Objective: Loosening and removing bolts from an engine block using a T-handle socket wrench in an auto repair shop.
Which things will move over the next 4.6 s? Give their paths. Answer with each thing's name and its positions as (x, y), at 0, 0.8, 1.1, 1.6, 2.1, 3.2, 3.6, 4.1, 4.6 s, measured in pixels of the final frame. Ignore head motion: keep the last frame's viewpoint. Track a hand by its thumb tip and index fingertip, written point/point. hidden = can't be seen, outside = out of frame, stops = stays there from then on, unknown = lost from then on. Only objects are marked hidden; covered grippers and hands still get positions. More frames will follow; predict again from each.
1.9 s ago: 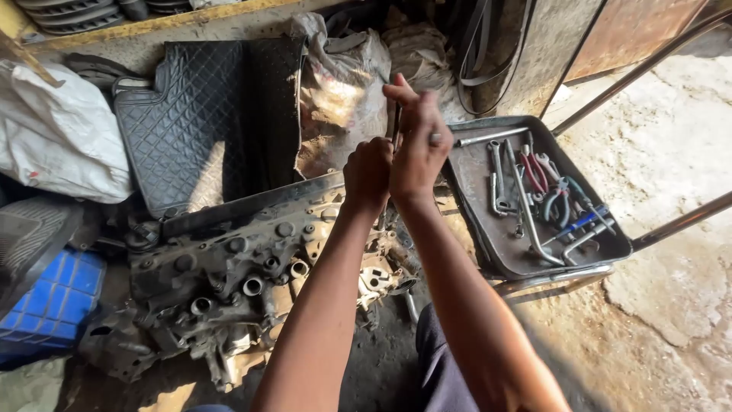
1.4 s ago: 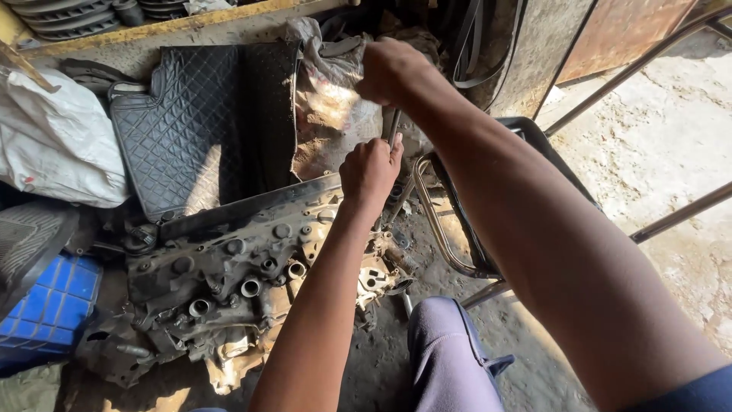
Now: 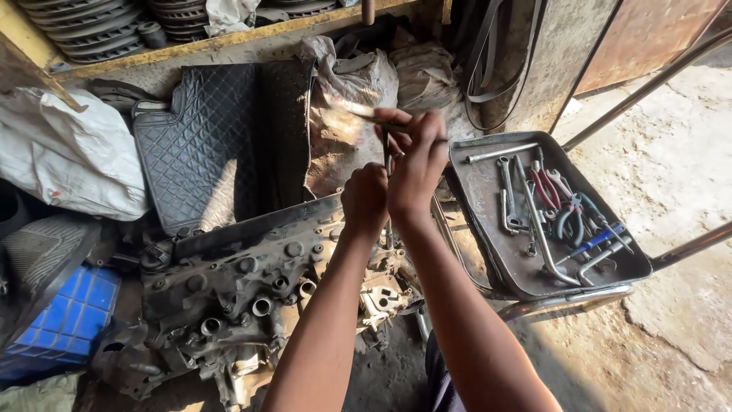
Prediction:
T-handle socket wrench: (385, 149) (383, 150) (400, 149) (395, 150) (391, 152) (402, 153) (394, 150) (397, 162) (394, 162)
left hand: (393, 175)/(385, 184) (383, 172)/(382, 183) (405, 164)/(391, 184) (404, 167)/(391, 181) (405, 177)/(393, 172) (406, 177)/(393, 197) (389, 197)/(392, 190) (405, 187)/(392, 204) (404, 190)/(387, 205)
right hand: (431, 112)/(407, 130) (434, 110)/(409, 126) (356, 109)/(380, 122) (428, 123)/(408, 140) (347, 130)/(331, 109) (376, 108)/(365, 106) (421, 111)/(403, 106) (373, 104)/(358, 107) (399, 90)/(388, 88)

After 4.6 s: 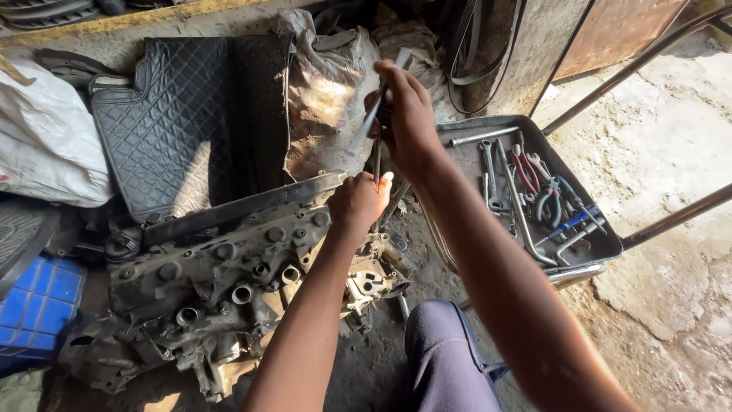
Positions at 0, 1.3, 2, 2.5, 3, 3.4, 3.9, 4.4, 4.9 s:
T-handle socket wrench: (377, 147) (392, 143) (401, 150) (405, 148) (359, 139) (262, 179) (164, 215) (154, 217) (140, 224)
small dark engine bolts: hidden hidden hidden hidden (282, 260) (215, 318) (167, 358) hidden hidden
left hand: (387, 176)/(369, 191) (366, 221)/(365, 223) (371, 240)/(364, 205) (379, 229)/(365, 217) (279, 231)/(289, 223) (206, 270)/(199, 303) (153, 309)/(165, 313) (208, 298)/(193, 289) (210, 299)/(194, 304)
right hand: (384, 69)/(371, 67) (418, 46)/(399, 55) (417, 61)/(396, 63) (428, 58)/(407, 64) (396, 42)/(379, 40) (268, 86)/(247, 89) (145, 113)/(124, 124) (79, 120)/(75, 136) (44, 151)/(40, 154)

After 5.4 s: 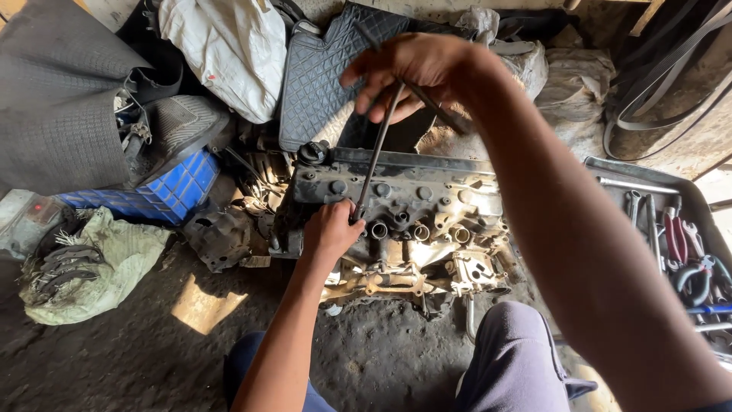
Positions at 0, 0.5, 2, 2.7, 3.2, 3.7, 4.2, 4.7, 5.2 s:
T-handle socket wrench: (382, 132) (381, 133) (290, 140) (289, 134) (276, 131) (304, 98) (285, 103) (259, 99) (261, 108)
left hand: (360, 222)/(351, 222) (363, 214)/(352, 221) (295, 200)/(273, 217) (297, 200)/(275, 218) (299, 161)/(284, 173) (307, 115)/(292, 129) (299, 117)/(281, 130) (274, 101)/(268, 125) (280, 101)/(274, 130)
right hand: (364, 92)/(344, 85) (408, 30)/(380, 47) (291, 36)/(280, 69) (274, 54)/(276, 53) (223, 78)/(238, 83) (236, 58)/(260, 70) (295, 32)/(293, 43) (300, 33)/(288, 56) (260, 65)/(235, 62)

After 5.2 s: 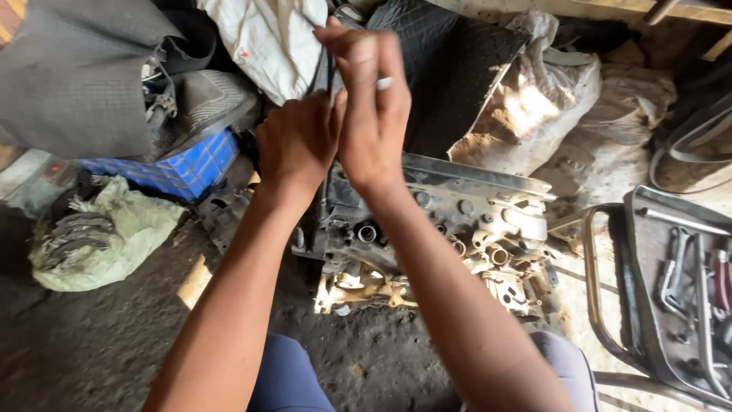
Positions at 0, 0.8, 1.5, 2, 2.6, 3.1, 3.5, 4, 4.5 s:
T-handle socket wrench: (332, 97) (354, 87) (346, 92) (338, 100) (349, 106) (333, 109) (312, 109) (325, 94) (358, 100)
left hand: (345, 91)/(329, 120) (366, 105)/(335, 133) (356, 103)/(329, 132) (348, 112)/(321, 144) (358, 117)/(328, 143) (345, 117)/(320, 145) (332, 118)/(310, 153) (345, 118)/(319, 151) (376, 144)/(334, 167)
right hand: (366, 49)/(327, 41) (319, 7)/(322, 16) outside/(295, 41) (280, 21)/(264, 38) (290, 24)/(291, 51) (281, 14)/(279, 23) (354, 3)/(334, 23) (391, 12)/(358, 25) (320, 42)/(336, 48)

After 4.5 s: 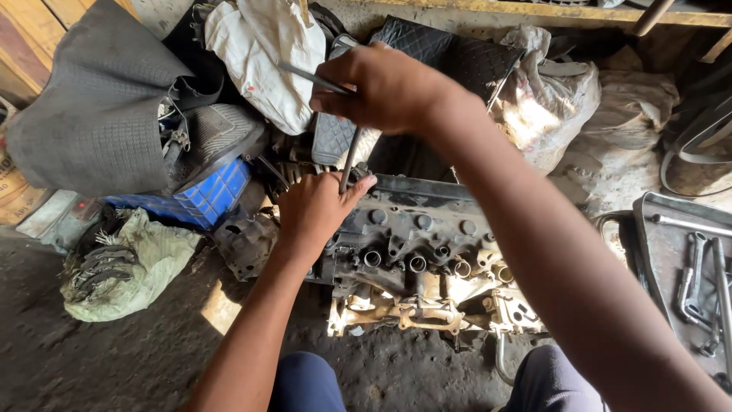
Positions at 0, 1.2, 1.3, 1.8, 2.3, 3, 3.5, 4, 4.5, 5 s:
T-handle socket wrench: (353, 147) (384, 39) (377, 43) (351, 75) (346, 76) (341, 82) (345, 82) (344, 71) (342, 68) (356, 65)
left hand: (374, 182)/(336, 205) (335, 238)/(322, 227) (336, 237)/(320, 230) (330, 247)/(326, 238) (338, 250)/(326, 236) (286, 178)/(304, 190) (345, 108)/(341, 97) (347, 98)/(344, 106) (354, 75)/(346, 88) (366, 72)/(349, 88)
right hand: (314, 105)/(329, 106) outside outside outside/(366, 10) (376, 2)/(365, 20) (319, 10)/(293, 5) (343, 5)/(341, 5) outside (318, 28)/outside (321, 9)/(323, 14)

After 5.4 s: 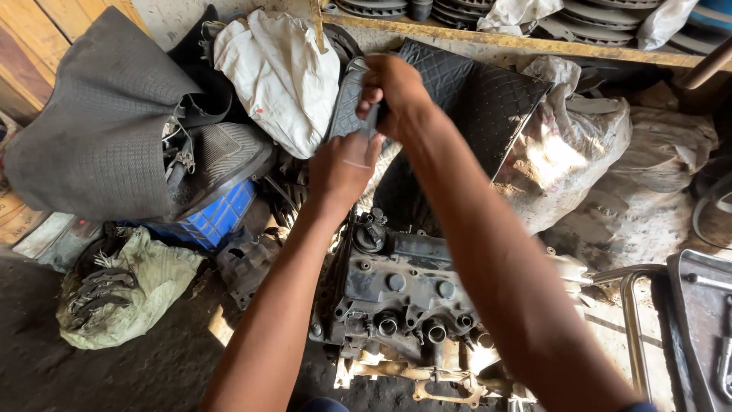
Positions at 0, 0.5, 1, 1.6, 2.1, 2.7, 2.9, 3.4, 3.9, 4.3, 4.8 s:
T-handle socket wrench: (371, 132) (353, 124) (361, 126) (369, 127) (365, 124) (364, 131) (383, 131) (374, 133) (375, 130) (366, 129) (375, 136)
left hand: (379, 138)/(365, 151) (369, 129)/(351, 150) (373, 135)/(357, 157) (374, 137)/(364, 151) (372, 131)/(361, 151) (374, 140)/(358, 160) (391, 148)/(368, 161) (385, 142)/(364, 157) (382, 142)/(365, 159) (373, 145)/(364, 153) (383, 147)/(369, 164)
right hand: (365, 59)/(379, 71) (395, 59)/(384, 60) (421, 68)/(399, 74) (427, 71)/(405, 83) (426, 83)/(391, 91) (426, 77)/(395, 84) (348, 74)/(361, 99) (340, 73)/(341, 80) (391, 61)/(373, 62) (330, 86)/(342, 86) (359, 69)/(355, 72)

